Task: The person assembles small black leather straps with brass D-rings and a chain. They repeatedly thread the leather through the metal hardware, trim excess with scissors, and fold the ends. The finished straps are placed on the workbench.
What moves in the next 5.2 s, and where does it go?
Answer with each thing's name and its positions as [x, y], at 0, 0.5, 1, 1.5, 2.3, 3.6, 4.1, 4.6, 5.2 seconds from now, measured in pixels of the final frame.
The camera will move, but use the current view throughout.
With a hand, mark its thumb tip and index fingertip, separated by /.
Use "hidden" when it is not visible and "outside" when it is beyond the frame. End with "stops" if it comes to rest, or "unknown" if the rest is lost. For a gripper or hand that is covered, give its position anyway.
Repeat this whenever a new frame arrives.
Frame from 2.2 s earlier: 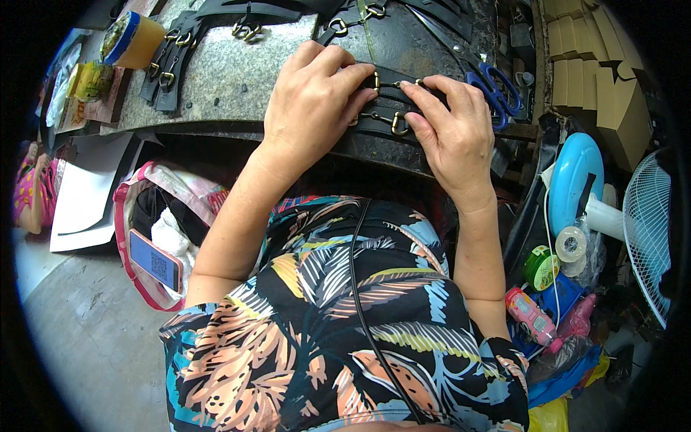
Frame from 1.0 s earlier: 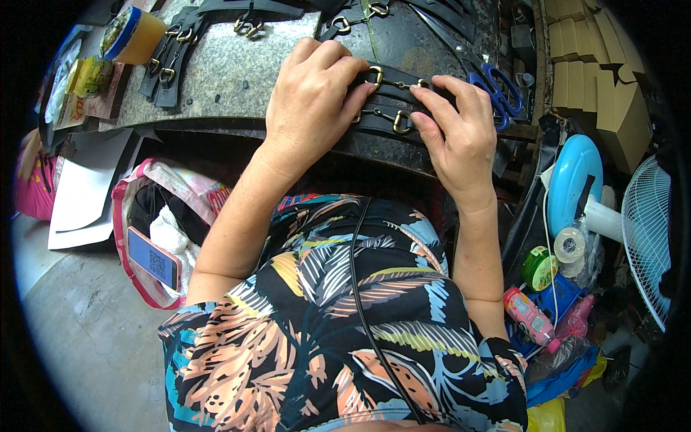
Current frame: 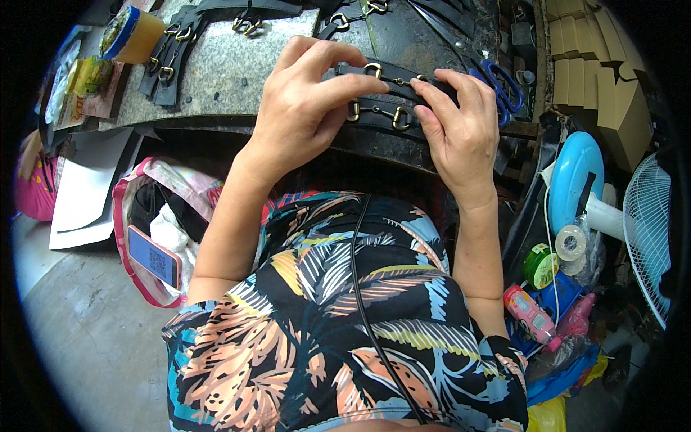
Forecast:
black leather strap with brass D-rings: [396, 81] [395, 81] [340, 70] [375, 73] [386, 75] [367, 76] [435, 103] [420, 90] [397, 63]
blue-handled scissors: [475, 65] [475, 65] [475, 65] [475, 65] [475, 65] [490, 74] [516, 93] [521, 102] [458, 169]
left hand: [351, 98]/[384, 86] [344, 121]/[368, 108] [314, 72]/[325, 48] [360, 72]/[353, 49] [377, 70]/[371, 43] [342, 100]/[346, 53] [407, 119]/[401, 72] [400, 89]/[396, 80] [379, 61]/[389, 48]
right hand: [414, 107]/[419, 83] [415, 108]/[420, 87] [361, 79]/[358, 65] [386, 67]/[387, 58] [396, 57]/[396, 53] [494, 118]/[501, 103] [434, 142]/[468, 95] [464, 159]/[479, 129] [482, 232]/[451, 211]

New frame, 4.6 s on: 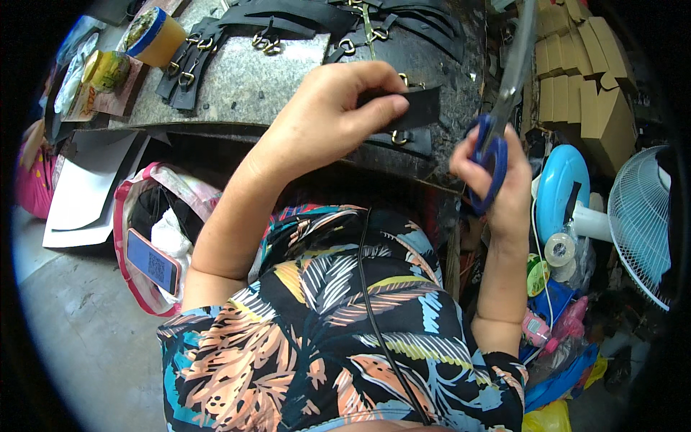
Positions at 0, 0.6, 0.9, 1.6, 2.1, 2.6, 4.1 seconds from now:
black leather strap with brass D-rings: [416, 108] [396, 84] [396, 82] [397, 87] [401, 98] [400, 94] [403, 88]
blue-handled scissors: [501, 113] [449, 175] [447, 177] [449, 180] [450, 181] [446, 179] [462, 88]
left hand: [399, 107]/[395, 100] [382, 82]/[389, 72] [383, 81]/[388, 72] [387, 83]/[388, 78] [395, 93]/[398, 83] [393, 79]/[397, 83] [369, 94]/[383, 57]
right hand: [454, 167]/[467, 142] [473, 229]/[444, 218] [470, 228]/[443, 220] [471, 232]/[444, 220] [466, 234]/[446, 222] [451, 228]/[442, 219] [414, 125]/[418, 110]

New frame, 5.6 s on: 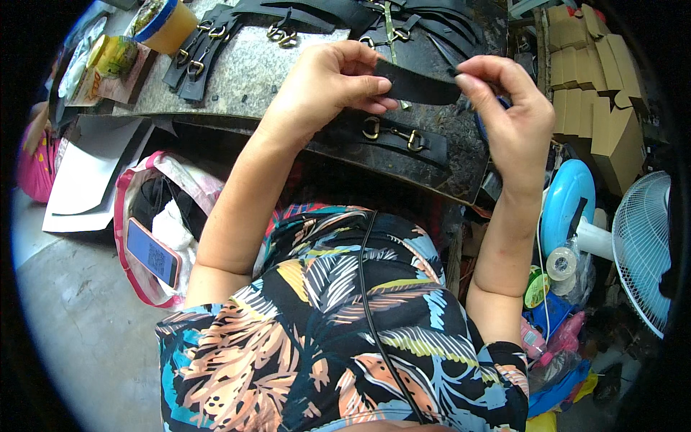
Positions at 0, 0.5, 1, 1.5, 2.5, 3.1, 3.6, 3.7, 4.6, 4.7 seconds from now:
black leather strap with brass D-rings: [417, 86] [394, 73] [403, 74] [413, 76] [398, 75] [400, 75] [402, 70] [406, 73] [409, 92] [413, 87]
left hand: [385, 82]/[387, 67] [387, 78]/[390, 76] [393, 78]/[391, 77] [397, 82]/[392, 80] [387, 66]/[392, 69] [383, 54]/[388, 60] [377, 45]/[379, 40] [385, 56]/[376, 42] [380, 88]/[372, 61] [380, 93]/[375, 63]
right hand: [463, 79]/[465, 67] [401, 81]/[405, 66] [395, 81]/[406, 77] [396, 80]/[407, 77] [412, 72]/[405, 62] [420, 80]/[410, 62] [428, 75]/[412, 58] [429, 73]/[412, 60] [416, 98]/[418, 67] [436, 79]/[444, 51]

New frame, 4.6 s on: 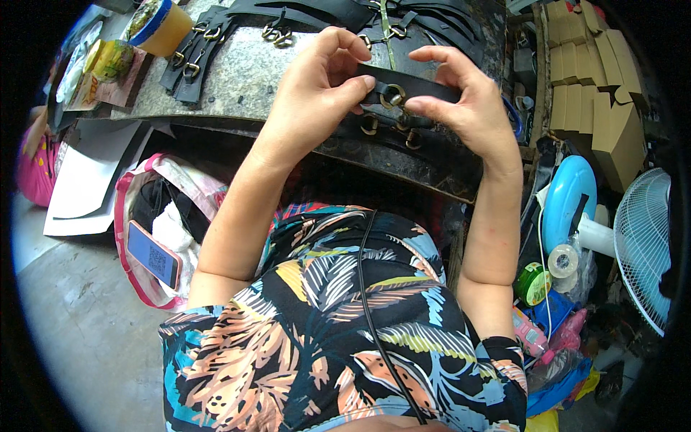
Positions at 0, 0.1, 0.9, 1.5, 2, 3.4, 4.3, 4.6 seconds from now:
black leather strap with brass D-rings: [406, 90] [410, 85] [403, 88] [408, 74] [406, 74] [432, 59] [416, 41] [423, 38]
left hand: [377, 86]/[368, 59] [377, 91]/[371, 61] [375, 97]/[387, 71] [369, 87]/[384, 71] [367, 86]/[372, 74] [425, 46]/[427, 38] [402, 38]/[407, 36] [411, 38]/[414, 36]
right hand: [414, 95]/[415, 64] [433, 76]/[441, 47] [414, 97]/[419, 94] [434, 102]/[436, 82] [441, 73]/[439, 65] [429, 36]/[431, 22] [419, 52]/[429, 45] [421, 46]/[422, 39]

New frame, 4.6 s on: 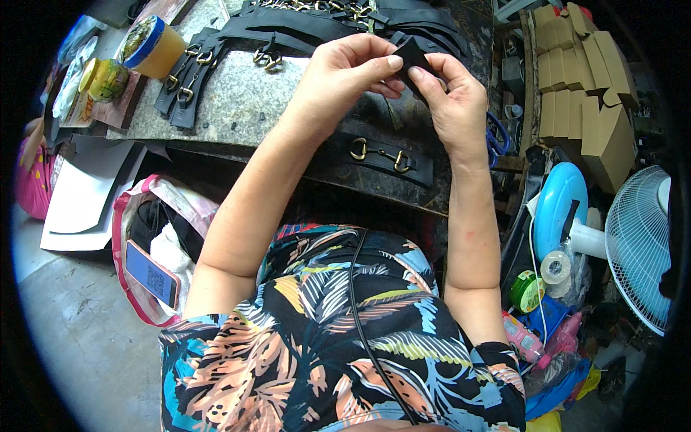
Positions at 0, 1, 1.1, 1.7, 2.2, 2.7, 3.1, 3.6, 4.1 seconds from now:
black leather strap with brass D-rings: [410, 59] [406, 72] [408, 75] [394, 74] [373, 96] [384, 99] [393, 106] stops
blue-handled scissors: [492, 130] [492, 130] [492, 130] [481, 120] [475, 115] [417, 191] [425, 197] [419, 195] [428, 194]
left hand: [398, 61]/[401, 58] [393, 66]/[396, 65] [396, 69]/[398, 69] [372, 60]/[373, 65] [351, 98]/[353, 102] [358, 102]/[358, 107] [363, 108]/[367, 107] [365, 101]/[366, 116] [366, 105]/[366, 115]
right hand: [408, 68]/[409, 60] [418, 69]/[422, 63] [420, 70]/[423, 66] [431, 90]/[428, 78] [482, 153]/[490, 133] [445, 242]/[420, 225] [439, 237]/[427, 222] [430, 236]/[420, 225] [432, 226]/[435, 220]

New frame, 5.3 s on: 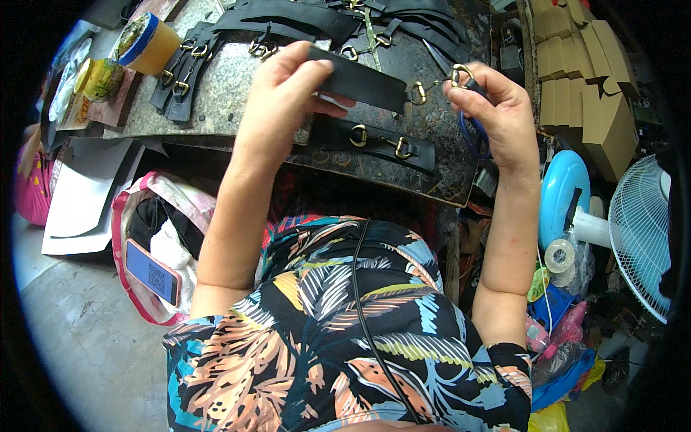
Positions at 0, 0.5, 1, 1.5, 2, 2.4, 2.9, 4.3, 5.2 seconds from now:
black leather strap with brass D-rings: [376, 86] [382, 60] [400, 69] [386, 68] [395, 71] [376, 66] [369, 53] [370, 54] [385, 68]
left hand: [330, 61]/[341, 65] [376, 54]/[380, 62] [375, 58]/[377, 40] [352, 51]/[355, 26] [351, 53]/[355, 27] [360, 63]/[358, 23] [356, 54]/[354, 40] [374, 68]/[373, 52] [367, 67]/[373, 53]
right hand: [445, 97]/[450, 95] [389, 71]/[405, 62] [457, 68]/[434, 40] [438, 107]/[448, 96] [502, 97]/[496, 82] [408, 80]/[392, 62] [380, 55]/[385, 42] [375, 54]/[378, 64] [378, 61]/[381, 64]

